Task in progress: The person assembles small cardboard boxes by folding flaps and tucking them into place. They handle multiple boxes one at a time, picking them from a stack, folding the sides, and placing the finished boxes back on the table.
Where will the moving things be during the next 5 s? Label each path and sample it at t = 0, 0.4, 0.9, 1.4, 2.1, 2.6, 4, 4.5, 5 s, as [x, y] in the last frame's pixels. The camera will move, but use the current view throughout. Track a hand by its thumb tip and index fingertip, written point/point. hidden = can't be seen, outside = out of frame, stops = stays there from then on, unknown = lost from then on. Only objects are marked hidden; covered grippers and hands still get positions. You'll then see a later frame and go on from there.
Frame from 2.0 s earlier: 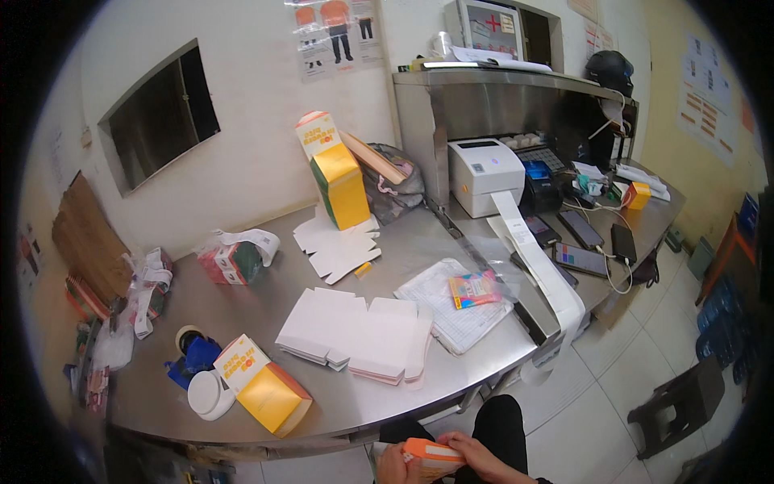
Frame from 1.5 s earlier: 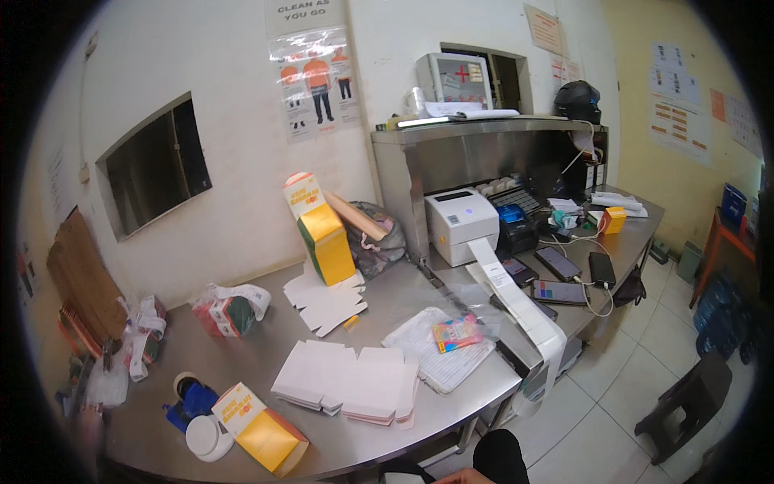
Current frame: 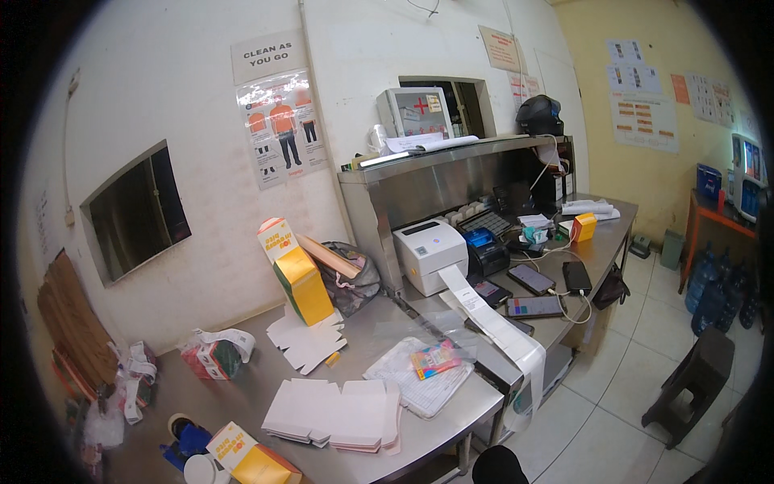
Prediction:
yellow and white cardboard box: hidden hidden outside outside outside outside [271, 470] [267, 467] [258, 463]
left hand: outside outside outside outside outside outside [258, 471]/[232, 454] [257, 472]/[233, 457] [271, 483]/[245, 466]
right hand: outside outside outside outside outside outside [246, 469]/[246, 471] [328, 447]/[326, 429] [326, 435]/[332, 426]

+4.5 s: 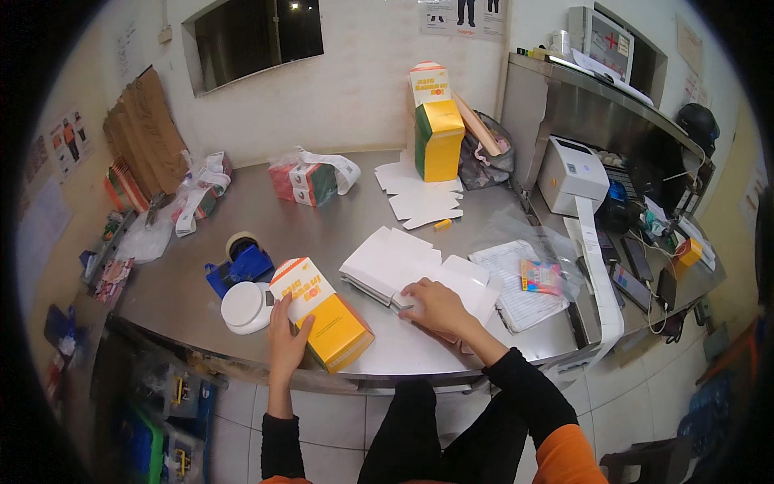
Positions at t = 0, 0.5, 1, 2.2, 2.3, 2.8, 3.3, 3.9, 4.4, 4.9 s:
yellow and white cardboard box: [414, 271] [413, 274] [416, 216] [469, 426] [470, 424] [451, 422] [447, 424] [446, 433] [451, 435] [459, 456]
left hand: [310, 318]/[289, 294] [325, 340]/[306, 311] [373, 335]/[335, 293] [457, 424]/[462, 416] [456, 427]/[458, 418] [418, 423]/[400, 394] [440, 435]/[442, 421] [437, 430]/[441, 426] [440, 429]/[443, 424] [438, 453]/[442, 450]
right hand: [401, 316]/[407, 295] [402, 302]/[409, 294] [462, 260]/[462, 254] [467, 426]/[468, 417] [465, 423]/[466, 413] [483, 413]/[470, 419] [447, 417]/[444, 412] [450, 426]/[440, 420] [452, 426]/[440, 421] [453, 453]/[445, 450]

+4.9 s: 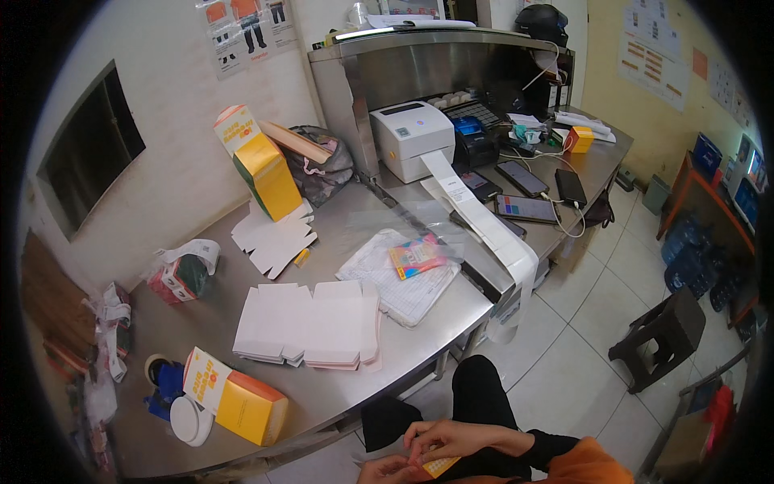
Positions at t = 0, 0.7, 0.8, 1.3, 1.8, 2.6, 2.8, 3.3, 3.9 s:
yellow and white cardboard box: [432, 463] [428, 425] [436, 431] [440, 438] [444, 434] [427, 423] [435, 408] [413, 441] [377, 464]
left hand: [414, 467]/[417, 462] [330, 445]/[308, 424] [394, 455]/[384, 431] [415, 446]/[411, 437] [430, 441]/[427, 433] [428, 449]/[422, 439] [415, 456]/[401, 438] [419, 471]/[414, 452] [426, 472]/[418, 457]
right hand: [423, 463]/[416, 464] [431, 430]/[421, 417] [425, 442]/[414, 430] [428, 429]/[427, 421] [441, 429]/[434, 431] [444, 419]/[442, 411] [460, 398]/[461, 388] [454, 410]/[451, 400] [447, 479]/[433, 468]

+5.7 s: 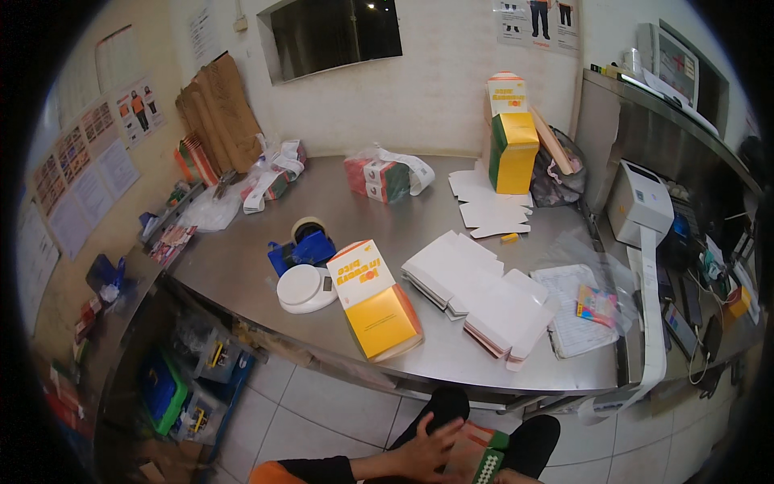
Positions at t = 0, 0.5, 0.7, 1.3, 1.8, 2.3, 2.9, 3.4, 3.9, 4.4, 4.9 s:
yellow and white cardboard box: [476, 455] [465, 458] [478, 447] [497, 440] [492, 435] [473, 423] [462, 421] [462, 426] [448, 443] [460, 437] [459, 452]
left hand: [463, 466]/[479, 443] [467, 447]/[462, 434] [471, 437]/[459, 432] [477, 444]/[478, 443] [477, 449]/[474, 437] [471, 424]/[461, 402] [463, 432]/[467, 428] [460, 440]/[464, 431] [456, 469]/[451, 462] [443, 421]/[453, 424] [459, 427]/[462, 430]
right hand: outside outside/[476, 478] [483, 450]/[489, 443] [483, 450]/[488, 450] [475, 446]/[472, 440] [503, 418]/[497, 407] [477, 431]/[470, 427] [475, 437]/[471, 430] [468, 461]/[471, 456] [487, 438]/[498, 418] [478, 430]/[477, 422]

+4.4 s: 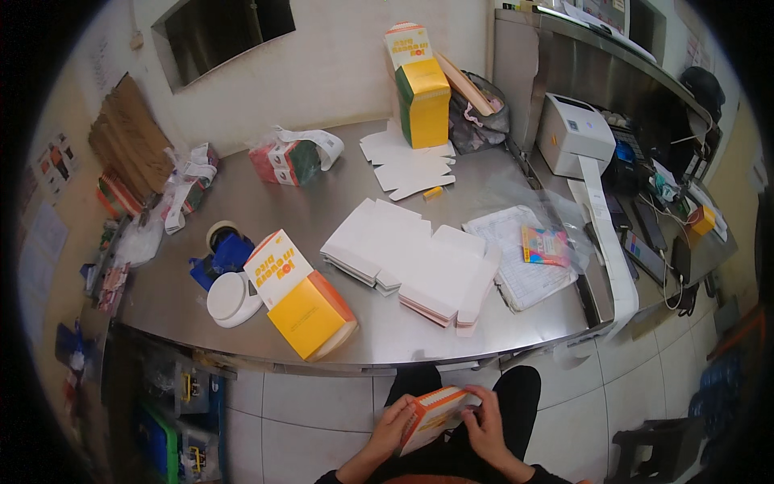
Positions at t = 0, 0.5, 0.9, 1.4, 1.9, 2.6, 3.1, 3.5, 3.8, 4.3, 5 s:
yellow and white cardboard box: [435, 417] [440, 430] [449, 411] [404, 410] [305, 294] [312, 302] [310, 298] [293, 288] stops
yellow and white cardboard box: [410, 258] [410, 258] [410, 258] [410, 258] [410, 258] [410, 258] [410, 258] [410, 249] [400, 243] [456, 385] [467, 444]
left hand: [412, 406]/[423, 406] [431, 408]/[436, 408] [432, 421]/[434, 417] [389, 418]/[360, 386] [298, 294]/[285, 288] [299, 268]/[297, 236] [310, 260]/[308, 233] [271, 243]/[270, 213] [304, 343]/[307, 324] [417, 389]/[404, 366] [453, 432]/[450, 439]
right hand: [463, 413]/[469, 390] [452, 406]/[449, 397] [460, 401]/[466, 379] [409, 387]/[404, 381] [303, 269]/[308, 267] [306, 279]/[303, 277] [360, 278]/[368, 259] [359, 270]/[371, 256] [373, 237]/[381, 236] [475, 397]/[480, 383] [459, 457]/[468, 452]

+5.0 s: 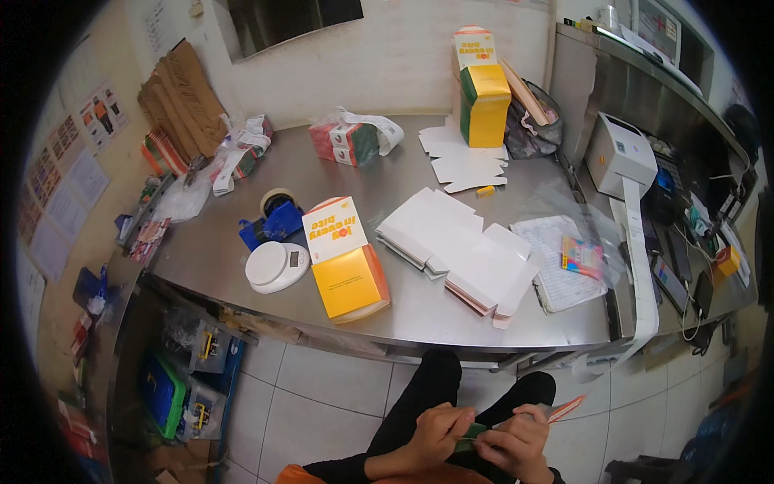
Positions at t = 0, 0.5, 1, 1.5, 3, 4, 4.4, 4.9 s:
yellow and white cardboard box: [484, 431] [473, 428] [471, 432] [467, 429] [466, 402] [486, 399] [482, 407] [478, 414]
left hand: [475, 416]/[470, 423] [469, 411]/[467, 422] [467, 408]/[467, 422] [464, 407]/[463, 423] [465, 401]/[431, 354] [480, 418]/[487, 411] [472, 405]/[480, 394] [471, 410]/[481, 397]
right hand: [475, 442]/[485, 437] [472, 429]/[484, 426] [468, 431]/[479, 429] [471, 428]/[481, 427] [500, 402]/[484, 403] [494, 398]/[505, 392] [494, 405]/[495, 402] [488, 405]/[491, 398]

